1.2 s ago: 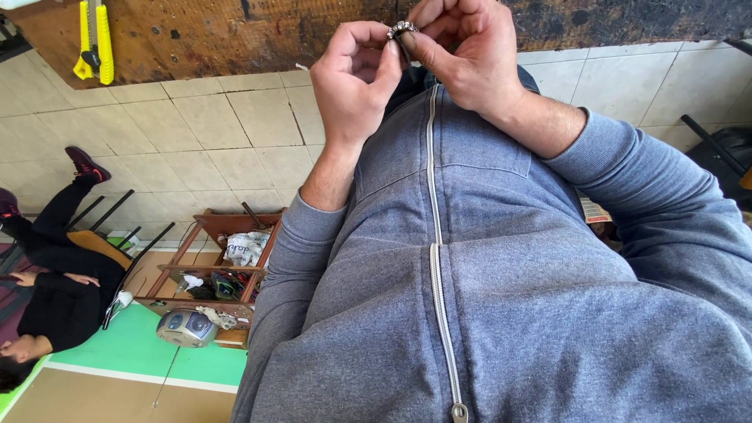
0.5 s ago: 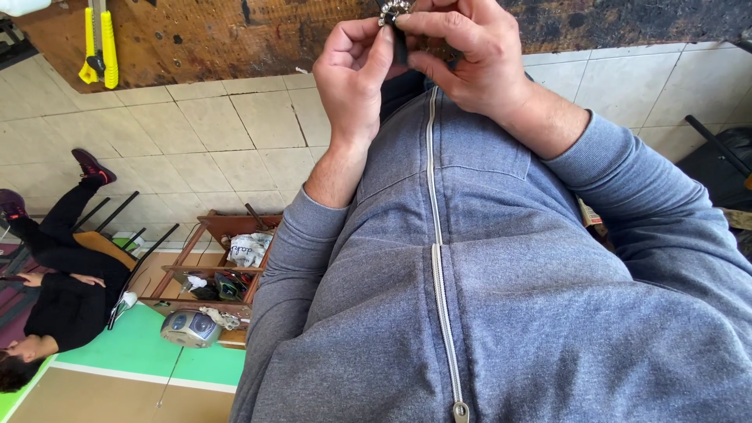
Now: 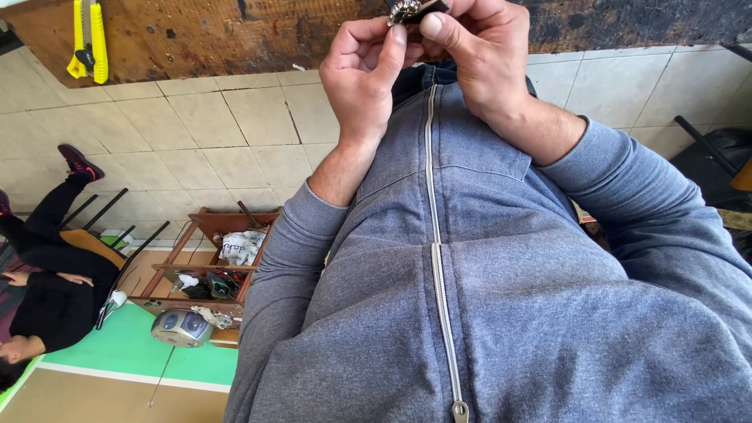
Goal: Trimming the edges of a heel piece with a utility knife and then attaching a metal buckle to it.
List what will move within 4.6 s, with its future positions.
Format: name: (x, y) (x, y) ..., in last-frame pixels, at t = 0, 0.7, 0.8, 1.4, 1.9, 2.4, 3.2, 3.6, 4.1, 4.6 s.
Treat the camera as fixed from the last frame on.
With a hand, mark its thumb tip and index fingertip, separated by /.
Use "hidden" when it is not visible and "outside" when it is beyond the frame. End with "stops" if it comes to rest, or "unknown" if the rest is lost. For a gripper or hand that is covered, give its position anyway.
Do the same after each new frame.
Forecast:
rhinestone metal buckle: (404, 11) (420, 26) (423, 28) (412, 20) (412, 24) (416, 33) (418, 57) (410, 48) (409, 55) (417, 61)
black leather strap: (428, 11) (416, 24) (419, 26) (409, 17) (410, 19) (411, 21) (429, 33) (428, 30) (420, 40) (439, 54)
left hand: (398, 31)/(393, 30) (410, 43)/(404, 27) (412, 45)/(406, 28) (408, 39)/(397, 27) (409, 42)/(399, 32) (409, 48)/(400, 40) (413, 62)/(410, 53) (401, 58)/(396, 54) (397, 60)/(397, 50) (407, 64)/(411, 53)
right hand: (429, 16)/(435, 28) (419, 36)/(437, 45) (421, 37)/(437, 44) (427, 30)/(422, 17) (421, 35)/(426, 23) (417, 45)/(427, 33) (436, 19)/(437, 38) (444, 22)/(449, 37) (427, 53)/(416, 8) (423, 73)/(416, 39)

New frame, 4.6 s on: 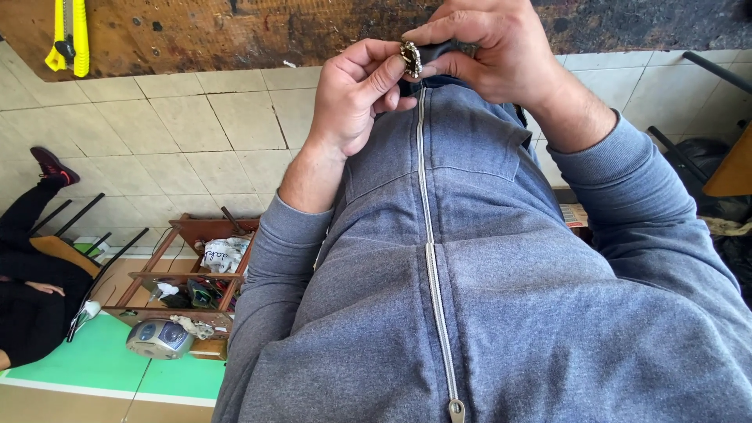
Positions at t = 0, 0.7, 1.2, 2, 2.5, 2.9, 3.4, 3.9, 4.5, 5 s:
rhinestone metal buckle: (410, 60) (414, 54) (415, 58) (419, 67) (424, 72) (425, 77) (425, 97) (414, 80) (411, 66) (417, 69)
black leather strap: (432, 53) (436, 49) (429, 47) (430, 66) (426, 72) (425, 78) (419, 79) (413, 80) (410, 68) (417, 70)
left hand: (400, 62)/(404, 51) (399, 63)/(405, 51) (403, 61)/(405, 51) (405, 67)/(411, 54) (410, 71)/(414, 62) (413, 90)/(413, 48) (418, 104)/(422, 71) (408, 72)/(404, 75) (400, 55)/(399, 59) (401, 60)/(405, 62)
right hand: (416, 70)/(410, 37) (418, 52)/(426, 45) (438, 50)/(426, 32) (427, 59)/(423, 50) (431, 60)/(432, 56) (432, 67)/(426, 72) (430, 85)/(421, 95) (426, 73)/(417, 68) (418, 81)/(407, 45) (420, 61)/(425, 61)

